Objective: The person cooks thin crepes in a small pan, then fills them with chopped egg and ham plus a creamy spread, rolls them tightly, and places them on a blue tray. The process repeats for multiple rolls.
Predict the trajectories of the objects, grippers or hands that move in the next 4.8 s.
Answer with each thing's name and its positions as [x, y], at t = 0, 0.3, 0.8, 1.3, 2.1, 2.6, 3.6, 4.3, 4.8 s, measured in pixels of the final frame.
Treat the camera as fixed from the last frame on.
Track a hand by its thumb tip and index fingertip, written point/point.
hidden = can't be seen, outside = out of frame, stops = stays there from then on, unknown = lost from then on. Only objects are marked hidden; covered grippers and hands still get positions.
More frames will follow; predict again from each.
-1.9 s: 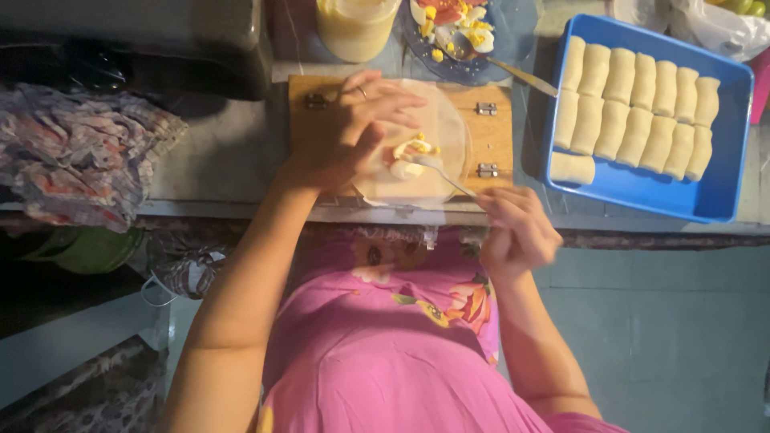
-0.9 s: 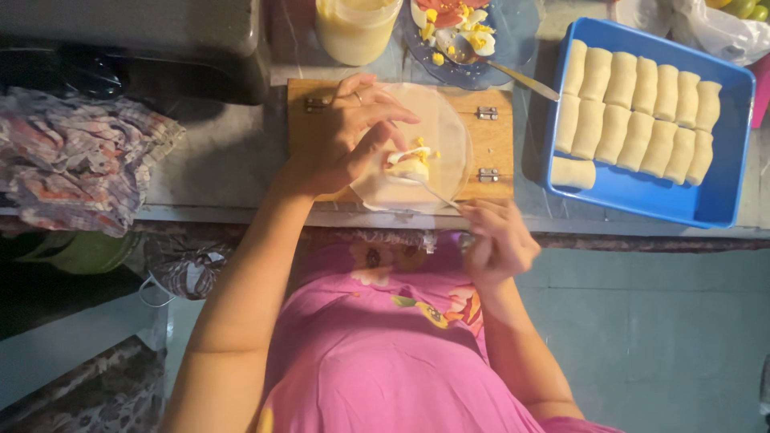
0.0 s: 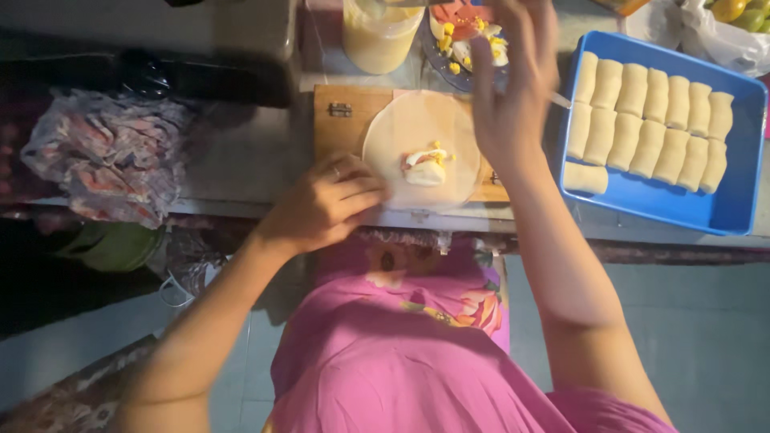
left hand: [371, 212]/[384, 195] [381, 214]/[400, 203] [398, 171]/[398, 162] [389, 165]/[406, 160] [414, 232]/[374, 176] [401, 241]/[365, 189] [420, 235]/[402, 187] [428, 216]/[435, 176] [463, 158]/[474, 152]
right hand: [484, 56]/[495, 33] [446, 215]/[453, 211] [463, 172]/[460, 170] [451, 184]/[431, 156] [443, 207]/[481, 159] [382, 155]/[369, 147] [425, 135]/[410, 124] [521, 120]/[512, 115] [535, 191]/[527, 187]

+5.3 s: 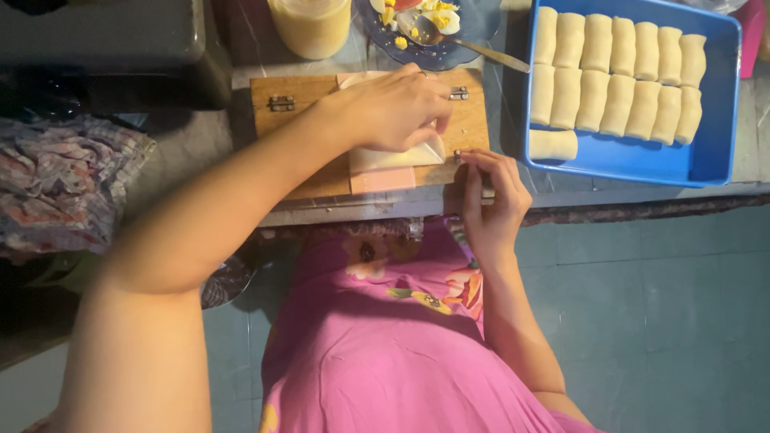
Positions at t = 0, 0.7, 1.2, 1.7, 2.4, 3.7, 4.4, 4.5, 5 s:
crepe with egg, ham and cream filling: [395, 138] [393, 139] [381, 124] [372, 127] [361, 125] [367, 89] [372, 78] [373, 80] [402, 94]
left hand: [431, 140]/[431, 131] [423, 126]/[425, 122] [382, 141]/[388, 132] [366, 139]/[382, 125] [370, 182]/[371, 124] [358, 148]/[368, 113] [344, 70]/[341, 51] [340, 70]/[338, 56] [318, 89]/[321, 78]
right hand: [474, 167]/[468, 157] [458, 170]/[455, 154] [411, 174]/[411, 155] [403, 186]/[394, 163] [381, 168]/[391, 116] [395, 147]/[385, 107] [388, 88]/[381, 60] [383, 83]/[372, 46] [390, 117]/[380, 89]

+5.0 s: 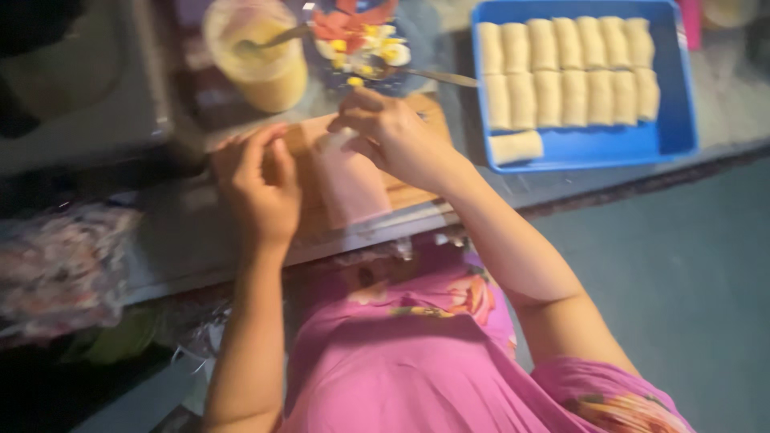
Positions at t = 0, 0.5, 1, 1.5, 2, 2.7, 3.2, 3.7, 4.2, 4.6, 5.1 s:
crepe with egg, ham and cream filling: [342, 137] [600, 150] [577, 161] [584, 185] [580, 261] stops
small black frying pan: hidden hidden hidden outside outside [173, 92] [221, 115] [232, 128] [179, 148] outside outside
thin round crepe: hidden hidden hidden outside outside [150, 108] [189, 152] [201, 158] [341, 182] stops
left hand: [279, 141]/[280, 130] [276, 148]/[270, 132] [284, 152]/[274, 131] [22, 129]/[95, 72] outside [252, 264]/[262, 257] [280, 287]/[259, 271] [267, 285]/[262, 287] [229, 317]/[221, 339] [143, 331]/[187, 318] [166, 303]/[213, 285]
right hand: [351, 152]/[336, 129] [586, 152]/[573, 138] [580, 158]/[572, 143] [588, 128]/[603, 105] [507, 187]/[509, 179] [286, 232]/[282, 220] [209, 211]/[203, 203] [237, 193]/[235, 168] [458, 139]/[459, 115] outside outside

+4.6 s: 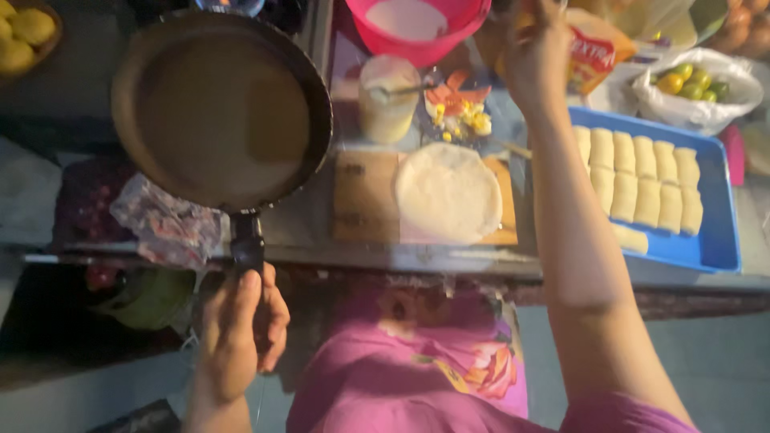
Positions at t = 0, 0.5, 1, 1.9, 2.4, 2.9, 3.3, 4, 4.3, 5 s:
small black frying pan: [221, 111] [245, 89] [325, 67] [351, 24] [362, 21] [400, 35] [429, 37] [361, 206] [394, 218] [406, 208]
small metal ladle: hidden outside [441, 1] [457, 0] [454, 6] outside outside [393, 174] [434, 162] [404, 159]
left hand: [246, 274]/[272, 282] [272, 258]/[301, 262] [308, 211]/[335, 225] [329, 133]/[348, 154] [344, 116]/[358, 137] [384, 110]/[394, 133] [389, 158]/[388, 192] [301, 320]/[311, 354] [308, 341]/[334, 373] [350, 347]/[366, 371]
right hand: [521, 14]/outside outside outside outside outside outside outside [533, 157]/[524, 156] [593, 161]/[588, 159] [506, 120]/[497, 111]

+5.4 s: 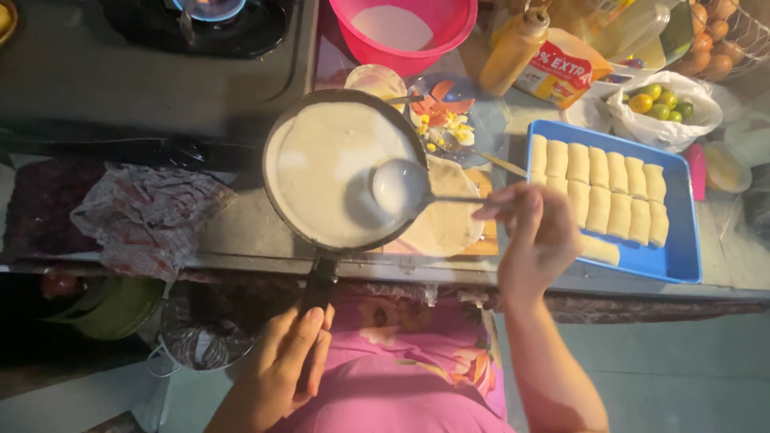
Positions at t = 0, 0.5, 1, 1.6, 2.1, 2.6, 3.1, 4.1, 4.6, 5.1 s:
long metal spoon: [493, 160] [493, 160] [493, 160] [493, 160] [493, 160] [493, 160] [454, 146] [471, 113] [425, 195] [420, 199]
small black frying pan: [345, 171] outside [197, 3] [197, 3] hidden hidden hidden hidden hidden hidden
thin round crepe: [442, 214] [442, 214] [442, 214] [432, 214] [445, 153] [394, 218] [403, 220] stops
small metal ladle: [415, 191] outside hidden hidden hidden hidden hidden hidden hidden hidden
half-round ham slice: hidden hidden hidden hidden hidden hidden hidden [451, 109] [404, 219] [402, 224]
left hand: [310, 321]/[326, 320] [217, 101]/[240, 122] [176, 51]/[236, 79] [416, 174]/[414, 171] [413, 129]/[408, 121] [350, 187]/[351, 183] [349, 168]/[353, 167] [349, 178]/[349, 163] [393, 232]/[392, 211] [396, 237]/[397, 229]
right hand: [532, 196]/[517, 190] outside [490, 44]/[492, 31] [464, 197]/[467, 194] [504, 175]/[503, 168] [448, 206]/[449, 195] [473, 164]/[477, 157] [497, 120]/[495, 116] [461, 233]/[458, 226] [445, 240]/[444, 235]

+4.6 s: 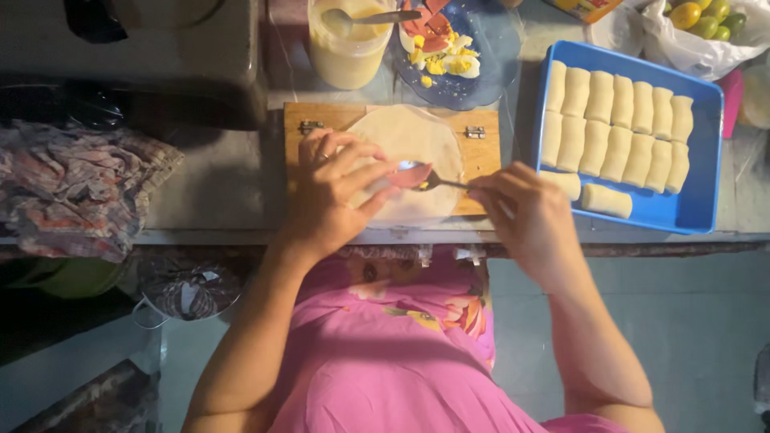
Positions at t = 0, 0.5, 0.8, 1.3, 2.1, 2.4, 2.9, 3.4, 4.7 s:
long metal spoon: [448, 183] [435, 194] [442, 180] [485, 92] [460, 81] [472, 86] [452, 70] [463, 91] [434, 188]
piece of boiled egg: hidden hidden hidden hidden [415, 49] [415, 49] [415, 49] [433, 72] [411, 174]
left hand: [393, 194]/[393, 168] [397, 196]/[399, 187] [398, 202]/[399, 193] [366, 168]/[365, 146] [368, 169]/[371, 150] [366, 171]/[368, 152] [406, 140]/[418, 114] [407, 104]/[428, 50] [415, 182]/[411, 162]
right hand: [477, 196]/[475, 187] [458, 206]/[457, 199] [470, 199]/[467, 190] [509, 90]/[513, 88] [475, 81]/[478, 80] [487, 95]/[490, 96] [467, 86]/[465, 87] [486, 97]/[485, 98] [453, 205]/[454, 198]

